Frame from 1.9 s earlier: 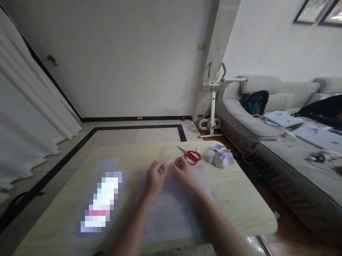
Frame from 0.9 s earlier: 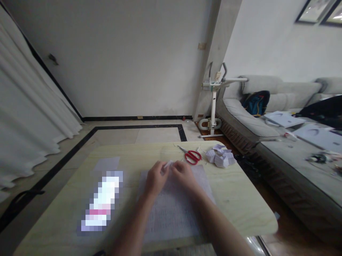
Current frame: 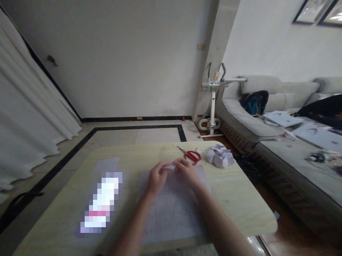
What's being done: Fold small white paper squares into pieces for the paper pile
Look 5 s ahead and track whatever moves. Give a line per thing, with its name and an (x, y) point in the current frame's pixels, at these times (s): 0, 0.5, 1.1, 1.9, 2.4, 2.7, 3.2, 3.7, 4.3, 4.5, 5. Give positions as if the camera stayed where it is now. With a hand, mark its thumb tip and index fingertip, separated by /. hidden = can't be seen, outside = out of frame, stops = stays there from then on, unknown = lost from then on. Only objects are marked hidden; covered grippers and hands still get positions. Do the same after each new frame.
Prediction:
left hand: (168, 168)/(170, 166) (168, 166)/(166, 162) (167, 166)/(167, 163) (165, 167)/(167, 163) (167, 165)/(167, 162) (166, 164)/(164, 161) (167, 164)/(168, 163) (169, 165)/(169, 165) (171, 167)/(170, 173) (172, 167)/(171, 173) (168, 165)/(169, 165)
right hand: (174, 163)/(174, 166) (170, 166)/(170, 164) (171, 167)/(170, 168) (171, 168)/(171, 170) (170, 169)/(167, 166) (173, 166)/(171, 162) (171, 165)/(171, 169) (173, 163)/(173, 165) (175, 161)/(176, 169) (175, 161)/(178, 169) (172, 164)/(174, 169)

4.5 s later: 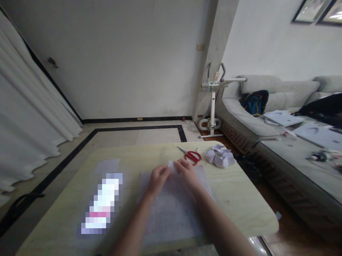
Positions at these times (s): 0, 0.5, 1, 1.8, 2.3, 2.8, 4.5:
left hand: (172, 168)/(171, 174) (169, 165)/(170, 166) (166, 165)/(163, 160) (169, 166)/(170, 166) (170, 167)/(171, 173) (168, 165)/(170, 169) (166, 164)/(167, 162)
right hand: (176, 162)/(178, 170) (172, 164)/(174, 170) (173, 165)/(175, 171) (174, 164)/(174, 166) (174, 165)/(175, 169) (173, 165)/(173, 169) (171, 166)/(171, 165)

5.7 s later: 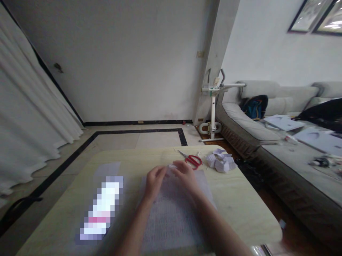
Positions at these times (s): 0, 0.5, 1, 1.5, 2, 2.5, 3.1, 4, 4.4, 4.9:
left hand: (167, 167)/(168, 169) (168, 168)/(168, 165) (168, 167)/(169, 166) (167, 167)/(167, 165) (168, 167)/(168, 166) (169, 168)/(170, 169) (169, 169)/(173, 170) (169, 175)/(174, 166) (169, 177)/(176, 167) (171, 178)/(178, 168)
right hand: (173, 169)/(173, 165) (173, 169)/(173, 166) (172, 169)/(173, 170) (173, 169)/(173, 168) (173, 168)/(172, 169) (173, 168)/(171, 168) (173, 168)/(172, 169) (177, 169)/(176, 170) (177, 170)/(176, 171) (179, 171)/(178, 173)

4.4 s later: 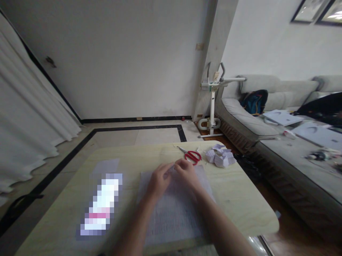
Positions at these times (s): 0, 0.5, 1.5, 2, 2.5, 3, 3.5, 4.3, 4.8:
left hand: (168, 173)/(175, 163) (171, 174)/(177, 164) (172, 166)/(174, 169) (170, 166)/(173, 170) (167, 165)/(172, 171) (170, 167)/(172, 173) (172, 168)/(172, 174) (168, 165)/(169, 167) (170, 166)/(170, 165)

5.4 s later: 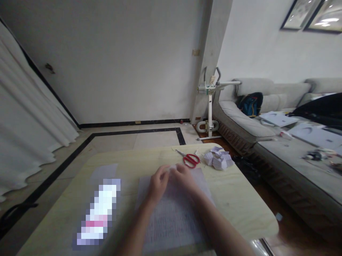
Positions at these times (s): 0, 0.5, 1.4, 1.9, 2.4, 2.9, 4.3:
left hand: (169, 172)/(170, 167) (168, 172)/(169, 165) (168, 171)/(169, 165) (169, 169)/(169, 166) (169, 169)/(169, 168) (169, 170)/(171, 170) (137, 177)/(138, 181)
right hand: (172, 170)/(174, 175) (171, 169)/(174, 176) (173, 167)/(173, 171) (173, 167)/(171, 165) (173, 168)/(171, 169) stops

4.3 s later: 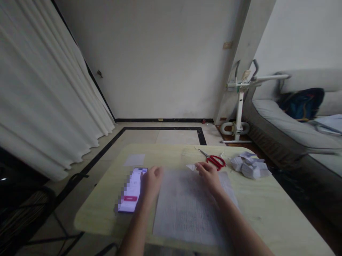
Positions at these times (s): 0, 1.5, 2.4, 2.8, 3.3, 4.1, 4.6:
left hand: (163, 169)/(163, 173) (189, 166)/(191, 173) (192, 169)/(193, 165) (195, 171)/(195, 165) (195, 171)/(195, 177) (193, 170)/(191, 179) (191, 168)/(193, 173)
right hand: (197, 164)/(196, 168) (194, 168)/(193, 172) (193, 170)/(193, 174) (195, 169)/(195, 174) (196, 167)/(198, 173) stops

